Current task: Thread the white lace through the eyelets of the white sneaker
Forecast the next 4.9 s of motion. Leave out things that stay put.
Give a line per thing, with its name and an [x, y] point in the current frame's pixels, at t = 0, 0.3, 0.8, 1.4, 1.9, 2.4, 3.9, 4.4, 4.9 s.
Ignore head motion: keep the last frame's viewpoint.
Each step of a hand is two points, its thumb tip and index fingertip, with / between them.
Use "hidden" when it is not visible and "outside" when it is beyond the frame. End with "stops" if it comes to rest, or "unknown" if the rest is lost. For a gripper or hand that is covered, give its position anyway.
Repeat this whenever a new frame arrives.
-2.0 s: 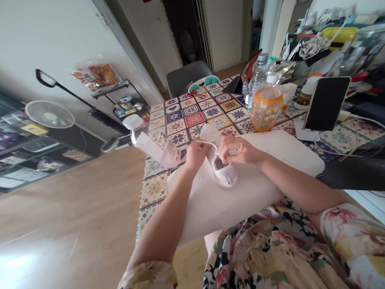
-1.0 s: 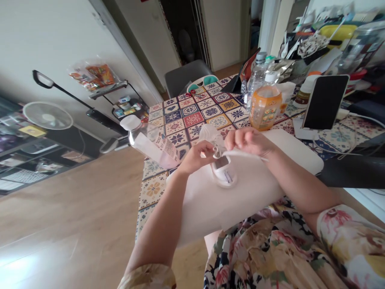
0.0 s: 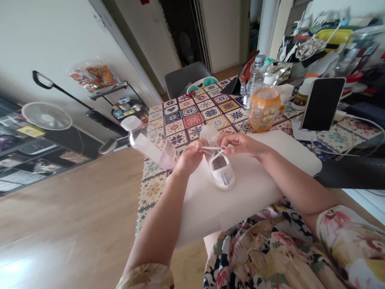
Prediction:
left hand: [200, 143]/[198, 153] [176, 135]/[191, 147] [163, 138]/[188, 141] [165, 137]/[180, 138] [203, 150]/[201, 151] [220, 146]/[215, 150] [217, 146]/[215, 147] [219, 147]/[213, 150] [189, 132]/[186, 143]
right hand: [224, 155]/[225, 154] [229, 146]/[230, 147] [236, 129]/[238, 131] [230, 129]/[229, 131] [239, 118]/[236, 118] [219, 148]/[216, 150] [216, 152]/[218, 151] [220, 150]/[217, 151] [239, 117]/[241, 128]

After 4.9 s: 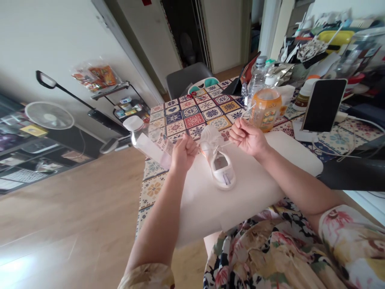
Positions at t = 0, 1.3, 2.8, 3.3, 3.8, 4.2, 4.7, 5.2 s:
left hand: [190, 132]/[186, 143] [209, 160]/[205, 163] [218, 149]/[216, 144] [220, 149]/[215, 144] [217, 149]/[213, 147] [216, 146]/[214, 145] [216, 146]/[215, 146] [208, 146]/[210, 146]
right hand: [240, 118]/[241, 128] [228, 155]/[231, 156] [216, 147]/[218, 145] [217, 146]/[219, 146] [217, 145]/[221, 142] [216, 148]/[217, 149] [217, 149]/[218, 151] [220, 161]/[223, 161]

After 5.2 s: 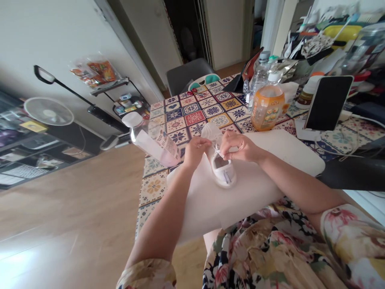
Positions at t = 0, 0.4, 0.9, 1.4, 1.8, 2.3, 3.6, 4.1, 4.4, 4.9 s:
left hand: [208, 143]/[210, 143] [210, 143]/[211, 144] [217, 157]/[214, 152] [220, 157]/[216, 156] [217, 156]/[214, 156] [175, 141]/[193, 143] [224, 152]/[219, 150] [219, 146]/[216, 147] [221, 146]/[216, 148] [192, 133]/[189, 137]
right hand: [221, 159]/[224, 159] [220, 158]/[223, 157] [237, 164]/[238, 164] [222, 153]/[220, 152] [218, 150]/[220, 150] [240, 115]/[238, 122] [224, 140]/[228, 148] [221, 151]/[222, 149] [221, 148]/[221, 150] [251, 110]/[253, 118]

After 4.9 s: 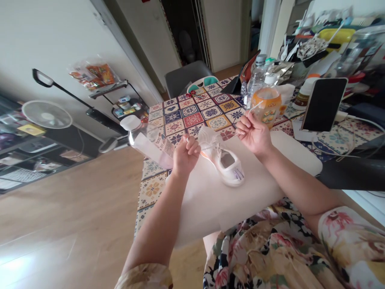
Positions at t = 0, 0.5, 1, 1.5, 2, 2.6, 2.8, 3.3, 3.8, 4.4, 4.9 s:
white shoelace: [215, 144] [214, 146] [216, 151] [217, 153] [217, 149] [218, 146] [216, 149] [217, 149] [216, 150] [218, 152] [219, 154]
left hand: [191, 135]/[188, 139] [199, 144]/[196, 148] [209, 161]/[206, 162] [204, 157]/[203, 160] [219, 153]/[217, 151] [222, 150]/[215, 149] [221, 149]/[215, 148] [218, 147]/[216, 147] [218, 146]/[215, 151] [213, 146]/[210, 151] [213, 146]/[209, 147]
right hand: [249, 112]/[252, 120] [237, 131]/[243, 136] [226, 156]/[230, 155] [233, 150]/[236, 152] [219, 145]/[216, 145] [219, 143]/[221, 144] [218, 148]/[217, 144] [220, 149]/[217, 150] [218, 150]/[218, 150] [223, 162]/[226, 162] [220, 163]/[224, 157]

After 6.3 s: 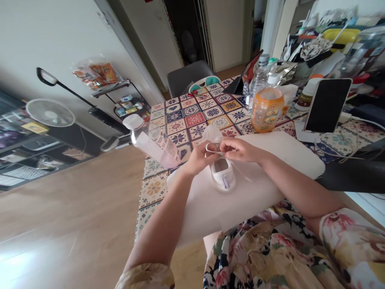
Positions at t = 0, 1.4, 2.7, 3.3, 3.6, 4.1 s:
left hand: [219, 156]/[215, 155] [182, 131]/[185, 141] [222, 151]/[217, 152] [217, 148]/[213, 147] [219, 148]/[217, 146] [217, 145]/[213, 147]
right hand: [224, 156]/[226, 155] [236, 127]/[237, 136] [219, 149]/[223, 145] [219, 153]/[223, 150] [220, 152]/[216, 147] [221, 148]/[219, 147]

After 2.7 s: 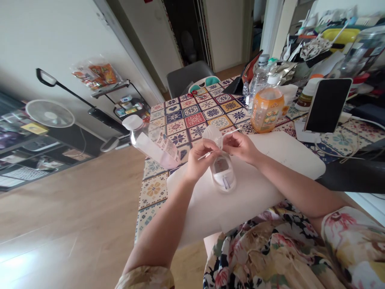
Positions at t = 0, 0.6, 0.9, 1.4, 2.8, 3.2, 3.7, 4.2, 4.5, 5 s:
left hand: [222, 152]/[217, 153] [217, 148]/[213, 147] [219, 149]/[217, 146] [217, 146]/[213, 148] [207, 153]/[205, 158] [209, 160]/[205, 164] [206, 158]/[203, 163] [204, 149]/[205, 152] [212, 149]/[212, 153] [215, 151]/[215, 152]
right hand: [219, 150]/[223, 145] [219, 154]/[223, 150] [220, 153]/[216, 147] [221, 149]/[219, 147] [228, 144]/[233, 149] [223, 154]/[226, 154] [231, 163]/[233, 161] [230, 144]/[229, 150] [225, 145]/[220, 149] [217, 147]/[217, 150]

